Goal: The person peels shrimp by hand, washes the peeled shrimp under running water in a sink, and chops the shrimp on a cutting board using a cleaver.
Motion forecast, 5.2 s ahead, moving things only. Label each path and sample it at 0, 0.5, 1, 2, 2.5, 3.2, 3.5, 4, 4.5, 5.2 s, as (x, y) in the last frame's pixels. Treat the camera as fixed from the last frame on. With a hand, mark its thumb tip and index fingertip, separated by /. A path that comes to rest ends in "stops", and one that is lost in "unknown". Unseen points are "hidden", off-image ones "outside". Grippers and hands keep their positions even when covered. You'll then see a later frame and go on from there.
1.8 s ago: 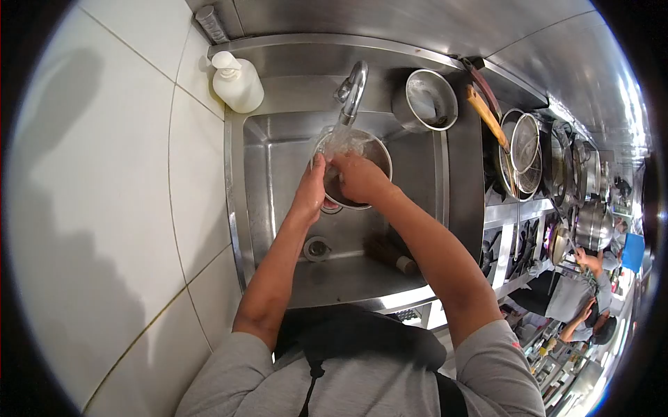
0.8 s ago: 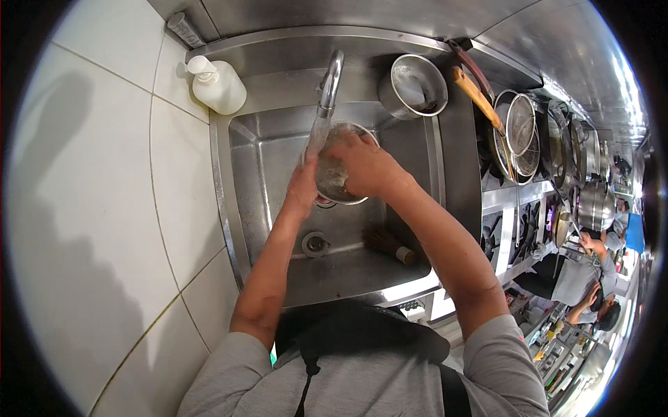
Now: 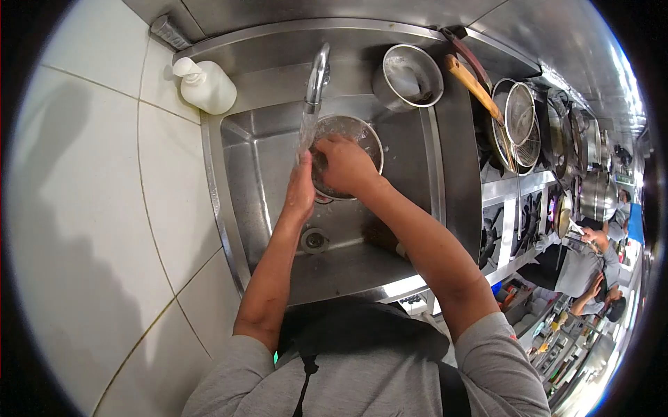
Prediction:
small steel bowl: (343, 157) (337, 155) (325, 170) (334, 152) (326, 153) (330, 153) (331, 153) (339, 152) (331, 150) (336, 150)
handful of peeled shrimp: hidden hidden hidden (328, 167) (328, 167) (323, 162) (321, 159) (323, 160) (324, 161) (319, 142)
left hand: (302, 151)/(319, 153) (298, 152)/(314, 147) (320, 150)/(305, 146) (301, 157)/(315, 148) (297, 154)/(311, 152) (298, 150)/(316, 152) stops
right hand: (327, 165)/(320, 150) (325, 161)/(327, 138) (312, 156)/(308, 156) (319, 145)/(324, 139) (330, 157)/(318, 141) (318, 166)/(310, 147) (324, 164)/(323, 146) (333, 161)/(326, 149) (342, 157)/(327, 139) (314, 160)/(319, 134)

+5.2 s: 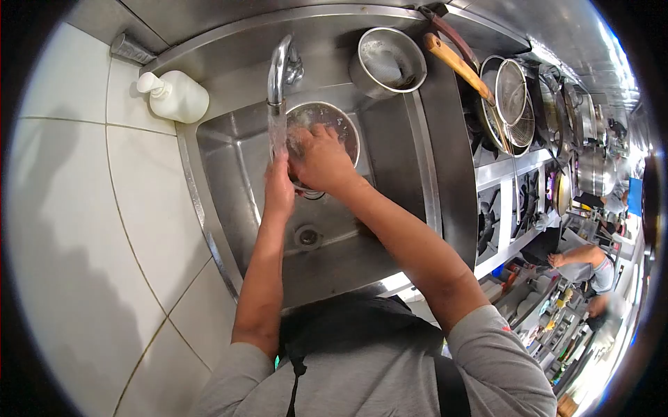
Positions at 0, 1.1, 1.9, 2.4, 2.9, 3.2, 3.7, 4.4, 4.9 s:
small steel bowl: (316, 147) (302, 160) (339, 192) (375, 206) (404, 255) (452, 318) (451, 387) (462, 407) (448, 347)
handful of peeled shrimp: (296, 141) hidden hidden hidden hidden hidden (440, 375) outside outside
chrome faucet handle: (294, 69) (294, 69) (294, 69) (300, 72) (301, 82) (301, 82) hidden hidden hidden
left hand: (277, 150)/(296, 149) (322, 171)/(269, 141) (296, 171)/(275, 147) (299, 117)/(302, 78) (313, 207)/(300, 188) (437, 323)/(446, 289) (456, 392)/(465, 379) (461, 402)/(468, 406) (453, 346)/(449, 345)
right hand: (293, 160)/(296, 132) (299, 144)/(281, 152) (351, 163)/(328, 166) (387, 183)/(369, 184) (416, 238)/(405, 244) (464, 305)/(461, 311) (456, 380)/(457, 377) outside outside

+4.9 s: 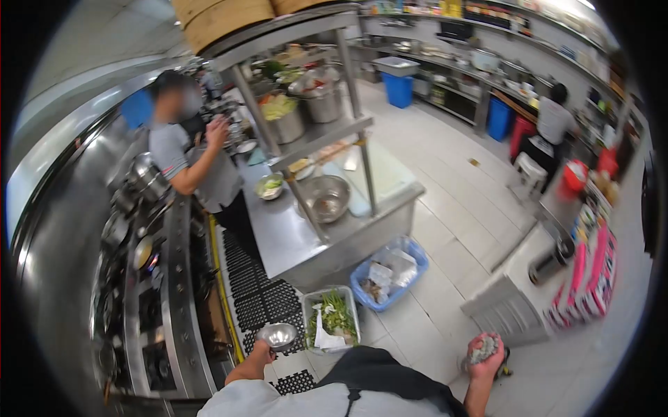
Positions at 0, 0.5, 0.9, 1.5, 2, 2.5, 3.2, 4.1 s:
small steel bowl: (277, 336) (381, 269) (435, 180) (386, 169) (363, 136) (373, 121) (318, 116) hidden
handful of peeled shrimp: (482, 349) (497, 230) (488, 184) (392, 141) hidden hidden (376, 150) (375, 150)
left hand: (265, 337)/(269, 339) (369, 280)/(372, 283) (426, 185)/(430, 188) (386, 169)/(385, 172) (364, 137)/(363, 139) (362, 99)/(358, 104) (411, 139)/(410, 147) (380, 154)/(376, 158)
right hand: (499, 336)/(495, 335) (504, 212)/(501, 211) (489, 170)/(486, 169) (394, 139)/(391, 142) (366, 119)/(360, 129) (380, 118)/(381, 123) (320, 116)/(321, 121) (362, 125)/(357, 129)

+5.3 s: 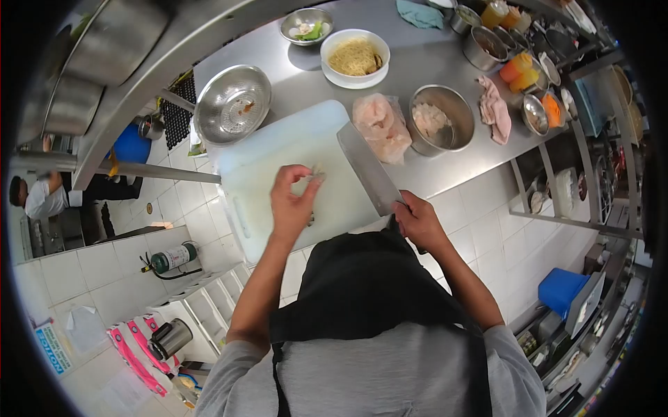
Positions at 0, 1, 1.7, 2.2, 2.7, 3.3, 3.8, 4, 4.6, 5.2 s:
steel cleaver: (371, 175) (391, 198) (389, 202) (393, 212) (421, 218) (427, 210) (427, 209) (430, 209) (428, 208) (425, 202)
plastic bag of raw chicken: (381, 127) (381, 127) (381, 127) (381, 127) (387, 126) (385, 127) (395, 128) (391, 127) (380, 129) (382, 125)
single peeled shrimp: (314, 175) (353, 184) (352, 189) stops
left hand: (317, 183)/(309, 176) (345, 179)/(344, 168) (346, 196)/(349, 184) (381, 163)/(359, 122) (400, 130)/(351, 103) (370, 132)/(364, 124) (403, 114)/(391, 131) (397, 116)/(386, 127) (364, 113)/(364, 125) (366, 118)/(348, 127)
right hand: (395, 206)/(394, 205) (413, 224)/(411, 227) (415, 221)/(417, 226) (419, 231)/(421, 237) (445, 242)/(440, 245) (449, 236)/(445, 239) (451, 235)/(448, 239) (454, 236)/(454, 241) (452, 235)/(451, 239) (444, 233)/(441, 231)

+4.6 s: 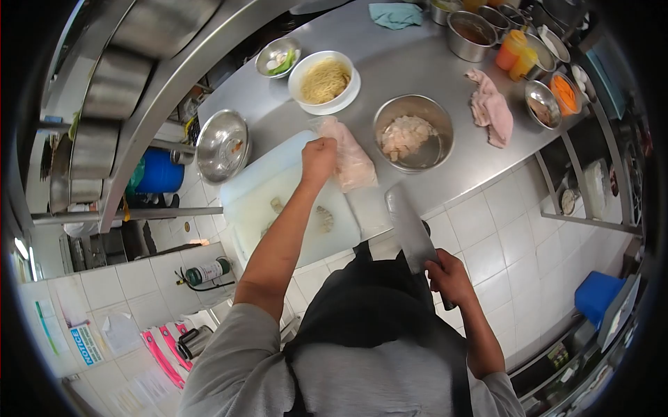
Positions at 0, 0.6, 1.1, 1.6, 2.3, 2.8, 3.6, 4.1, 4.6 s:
steel cleaver: (411, 231) (408, 225) (362, 222) (314, 195) (314, 195) (314, 195) (392, 187) (551, 248) (535, 232)
plastic bag of raw chicken: (348, 155) (343, 153) (351, 152) (350, 149) (310, 164) (228, 226) stops
pink cloth: (491, 107) (491, 107) (491, 107) (491, 107) (491, 107) (491, 107) (491, 107) (489, 97) (424, 244)
left hand: (329, 141)/(334, 152) (323, 149)/(313, 159) (333, 149)/(327, 151) (330, 146)/(331, 152) (285, 172)/(292, 179) (209, 229)/(213, 236) (242, 211)/(235, 199) (519, 134)/(521, 112) (434, 226)/(441, 220)
right hand: (428, 263)/(428, 267) (416, 261)/(416, 259) (394, 259)/(387, 239) (363, 172)/(386, 163) (309, 192)/(319, 179) (279, 252)/(271, 234) (396, 246)/(399, 254) (532, 278)/(524, 280) (526, 262)/(519, 267)

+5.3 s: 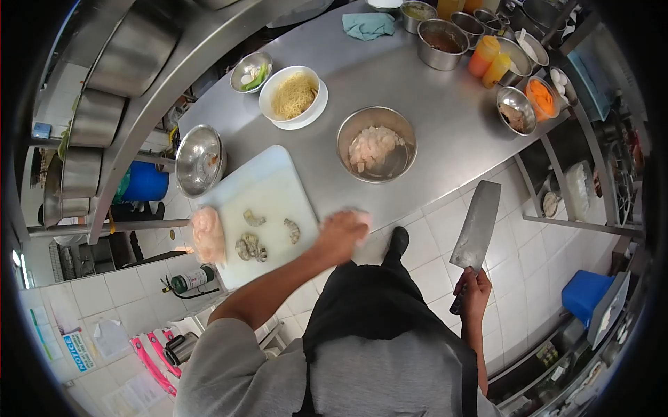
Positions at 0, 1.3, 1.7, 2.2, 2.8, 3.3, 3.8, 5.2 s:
steel cleaver: (475, 230) (328, 237) (322, 235) (329, 225) (322, 227) (303, 209) (308, 233) (296, 213)
pink cloth: (357, 223) (458, 115) stops
single peeled shrimp: (292, 230) (293, 231) (288, 224) (289, 214) (288, 213) (286, 221) (278, 216) hidden
left hand: (357, 236)/(362, 231) (287, 241)/(285, 229) (290, 230)/(283, 219) (284, 219)/(283, 208) (287, 222)/(284, 208) (284, 223)/(283, 212) (280, 229)/(283, 222) (248, 226)/(248, 217)
right hand: (469, 267)/(464, 275) (346, 263)/(345, 265) (337, 259)/(338, 262) (345, 249)/(347, 253) (336, 250)/(342, 255) (314, 233)/(319, 236) (325, 269)/(327, 260) (307, 246)/(313, 240)

